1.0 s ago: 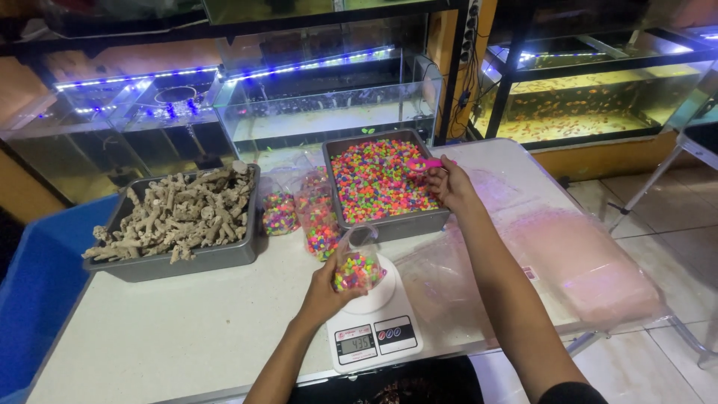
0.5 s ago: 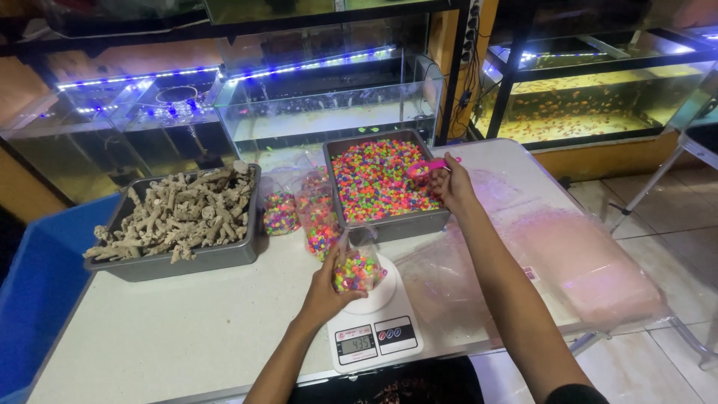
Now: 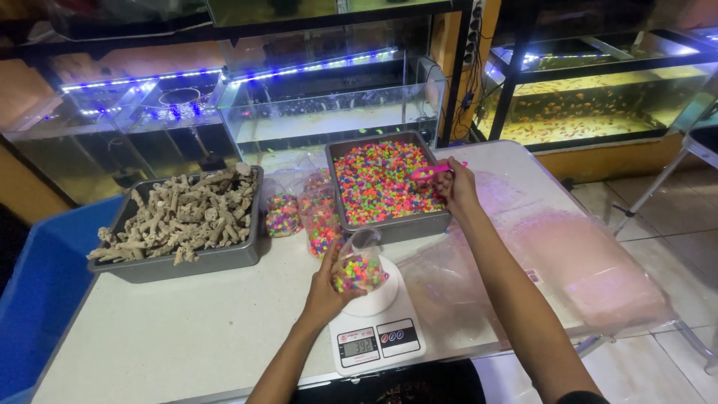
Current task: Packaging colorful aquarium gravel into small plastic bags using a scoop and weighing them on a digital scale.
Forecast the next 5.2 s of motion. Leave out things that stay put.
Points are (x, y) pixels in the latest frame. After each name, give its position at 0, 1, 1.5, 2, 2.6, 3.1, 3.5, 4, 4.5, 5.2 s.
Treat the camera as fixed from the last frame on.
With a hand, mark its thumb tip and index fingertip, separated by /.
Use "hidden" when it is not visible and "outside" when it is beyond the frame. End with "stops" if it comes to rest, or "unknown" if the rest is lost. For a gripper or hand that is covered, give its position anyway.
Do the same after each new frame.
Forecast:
pink plastic scoop: (431, 172) (370, 226) (366, 228) (380, 213) (392, 199) (392, 187) (395, 191) (392, 201) (398, 198) (390, 207)
right hand: (450, 157)/(438, 162) (370, 209)/(366, 222) (368, 222)/(356, 223) (392, 213)/(378, 205) (397, 201)/(392, 194) (404, 194)/(403, 182) (402, 199)/(403, 188) (398, 196)/(401, 195) (401, 194)/(411, 195) (393, 199)/(407, 208)

